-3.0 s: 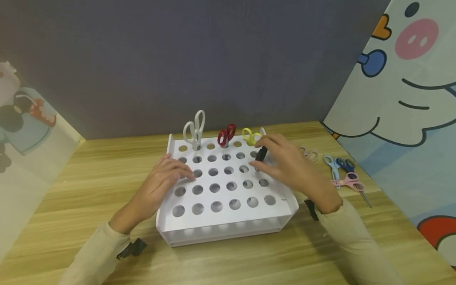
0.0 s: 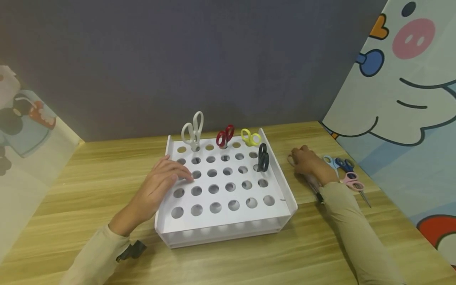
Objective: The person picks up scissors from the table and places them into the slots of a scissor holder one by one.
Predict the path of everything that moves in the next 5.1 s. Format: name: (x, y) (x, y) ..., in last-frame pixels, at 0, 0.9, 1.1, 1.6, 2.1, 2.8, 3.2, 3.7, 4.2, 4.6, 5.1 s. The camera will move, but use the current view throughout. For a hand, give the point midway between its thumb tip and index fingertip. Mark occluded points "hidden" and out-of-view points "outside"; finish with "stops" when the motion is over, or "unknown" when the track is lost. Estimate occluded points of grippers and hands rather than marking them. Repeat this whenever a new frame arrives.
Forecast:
large dusty pink scissors: (306, 172) (304, 164) (301, 161) (297, 146) (295, 127) (284, 125) (260, 141) (250, 148) (233, 151) (225, 149) (225, 148)
right hand: (298, 163) (285, 154) (283, 147) (286, 135) (292, 125) (291, 129) (270, 146) (260, 152) (234, 156) (224, 152) (225, 151)

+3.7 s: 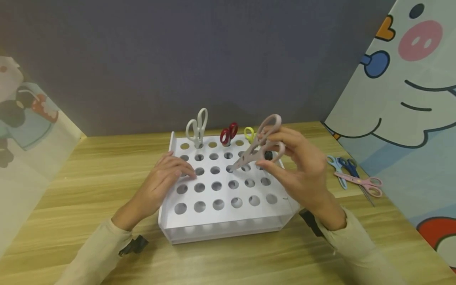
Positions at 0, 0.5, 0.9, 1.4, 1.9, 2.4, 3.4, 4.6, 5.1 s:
large dusty pink scissors: (259, 145) (240, 148) (232, 146) (230, 145) (231, 147) (237, 145) (241, 146) stops
right hand: (267, 150) (239, 153) (228, 149) (230, 148) (232, 151) (238, 150) (276, 131) (350, 157) unknown

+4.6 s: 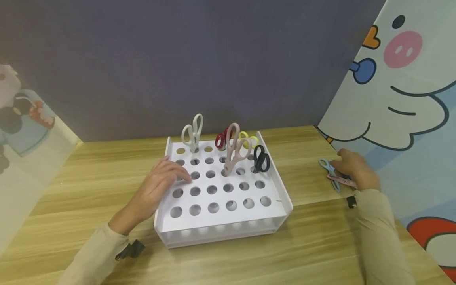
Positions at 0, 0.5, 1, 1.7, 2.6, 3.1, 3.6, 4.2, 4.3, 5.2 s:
small pink scissors: (346, 181) (341, 189) (337, 195) (330, 195) (302, 157) (312, 156) (303, 152) (309, 141) (308, 140) (241, 184)

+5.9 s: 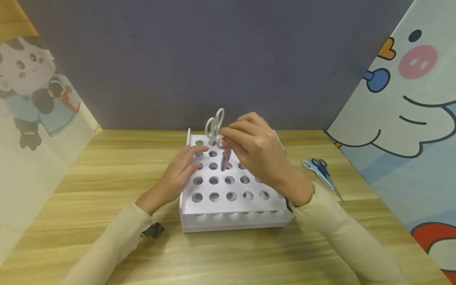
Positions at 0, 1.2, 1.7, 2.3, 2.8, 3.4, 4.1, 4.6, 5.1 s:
small pink scissors: (226, 154) (210, 168) (213, 162) stops
right hand: (223, 135) (209, 171) (225, 175) (253, 183) (286, 164) (300, 147) (314, 154) (319, 162) (320, 162)

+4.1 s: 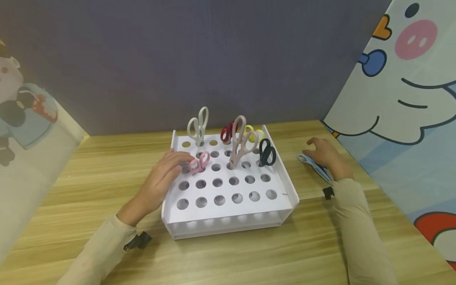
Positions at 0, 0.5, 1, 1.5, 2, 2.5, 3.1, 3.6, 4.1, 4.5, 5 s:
dark blue scissors: (321, 166) (318, 160) (318, 160) (321, 157) (320, 154) (317, 149) (313, 143) (311, 140) (310, 136) (304, 140) (283, 157)
right hand: (309, 147) (315, 155) (317, 155) (314, 146) (314, 143) (314, 134) (311, 129) (311, 127) (314, 131) (309, 136) (286, 158)

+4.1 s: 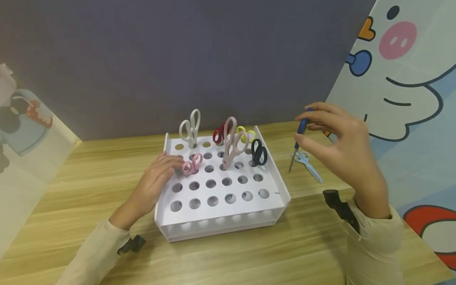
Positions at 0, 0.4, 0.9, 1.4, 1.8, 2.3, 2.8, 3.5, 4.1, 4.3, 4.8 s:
dark blue scissors: (299, 135) (293, 139) (274, 156) (265, 185) (266, 189) (271, 185) stops
right hand: (302, 130) (296, 136) (275, 157) (263, 187) (265, 192) (268, 171) (281, 143) (288, 141) (292, 142) (292, 147) (293, 157)

